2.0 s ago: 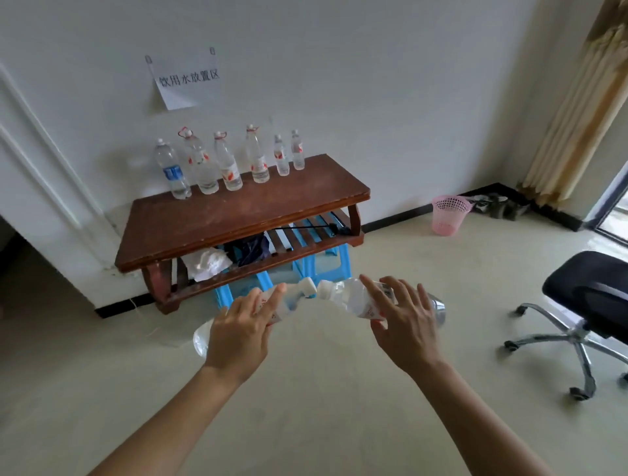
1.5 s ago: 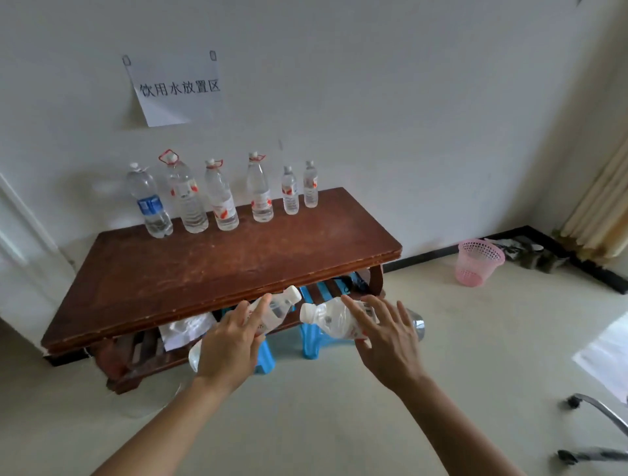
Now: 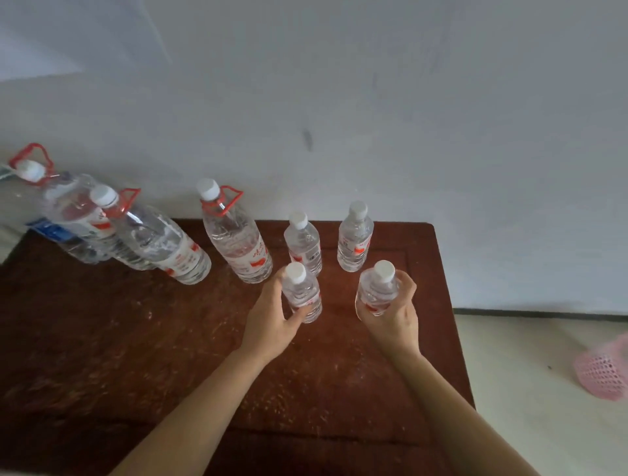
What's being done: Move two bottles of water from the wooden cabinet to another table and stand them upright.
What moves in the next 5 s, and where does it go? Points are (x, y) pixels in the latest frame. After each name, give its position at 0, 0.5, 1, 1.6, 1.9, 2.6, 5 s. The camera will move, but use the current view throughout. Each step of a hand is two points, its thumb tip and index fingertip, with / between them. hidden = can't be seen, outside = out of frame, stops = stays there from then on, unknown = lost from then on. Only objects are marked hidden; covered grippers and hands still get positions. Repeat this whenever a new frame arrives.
left hand: (310, 307)/(289, 271) outside unknown
right hand: (355, 304)/(394, 272) (36, 387)/(59, 325) unknown

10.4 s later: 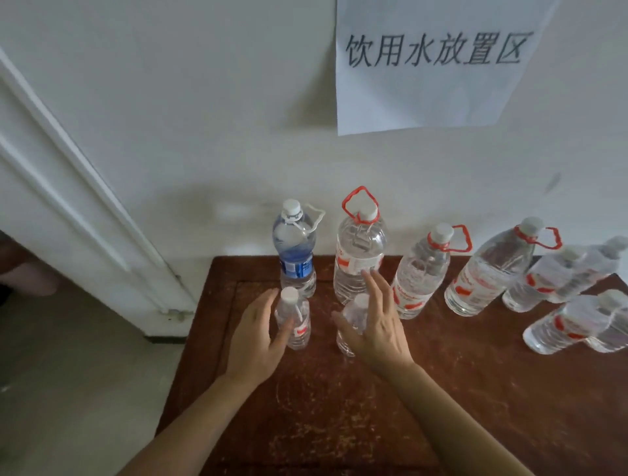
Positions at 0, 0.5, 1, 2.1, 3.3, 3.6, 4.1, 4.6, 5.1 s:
left hand: (292, 315)/(276, 291) outside unknown
right hand: (334, 312)/(365, 268) outside/(153, 438) unknown

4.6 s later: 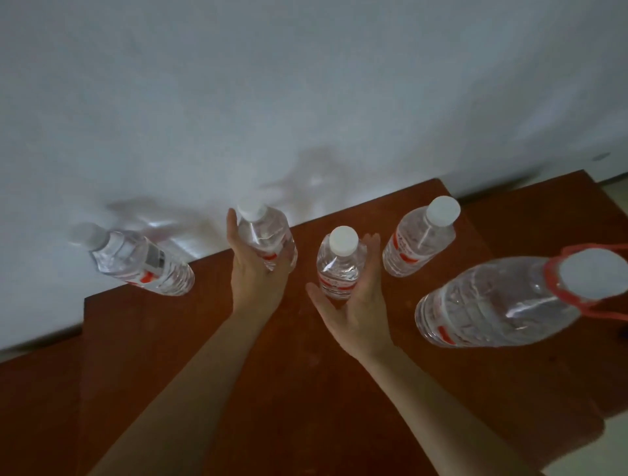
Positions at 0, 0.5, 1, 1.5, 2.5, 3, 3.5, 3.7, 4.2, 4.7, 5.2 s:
small clear water bottle with red label: (267, 236) (249, 338) outside hidden hidden hidden hidden hidden hidden hidden hidden
small clear water bottle with red label: (339, 263) (345, 329) outside hidden hidden hidden hidden hidden hidden hidden hidden
left hand: (294, 241)/(233, 206) (274, 354)/(225, 321) outside unknown
right hand: (311, 285)/(374, 235) (319, 344)/(369, 300) outside unknown

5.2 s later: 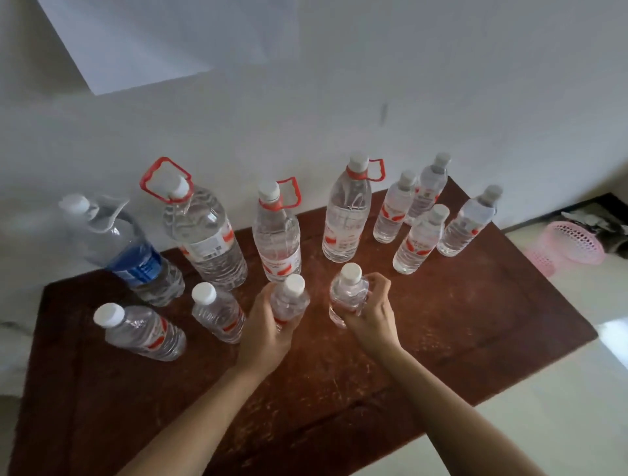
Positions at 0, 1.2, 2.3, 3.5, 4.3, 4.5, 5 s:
small clear water bottle with red label: (348, 294) outside hidden hidden hidden hidden hidden
left hand: (304, 314)/(282, 282) outside unknown
right hand: (333, 309)/(365, 280) outside unknown

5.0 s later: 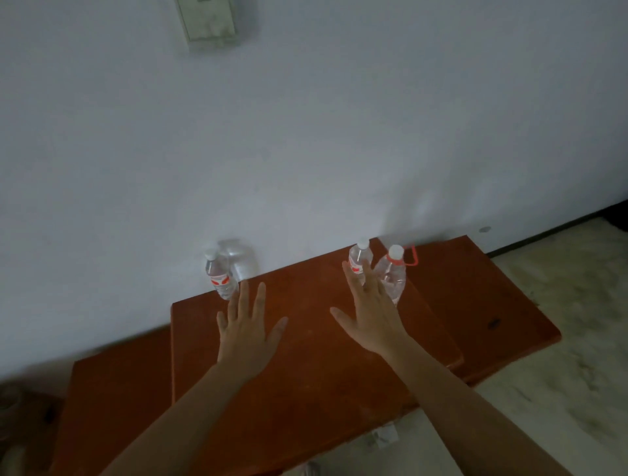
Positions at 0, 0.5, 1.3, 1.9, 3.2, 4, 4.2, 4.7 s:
small clear water bottle with red label: (221, 276) (222, 273) (245, 302) (241, 309) hidden hidden hidden hidden
small clear water bottle with red label: (359, 259) (365, 254) (308, 292) (306, 318) hidden hidden hidden hidden
left hand: (285, 315)/(259, 284) (230, 258)/(205, 246) (254, 282)/(239, 277) (255, 302)/(226, 296) unknown
right hand: (331, 303)/(349, 258) (337, 251)/(351, 229) (295, 288)/(298, 267) (293, 325)/(289, 298) unknown

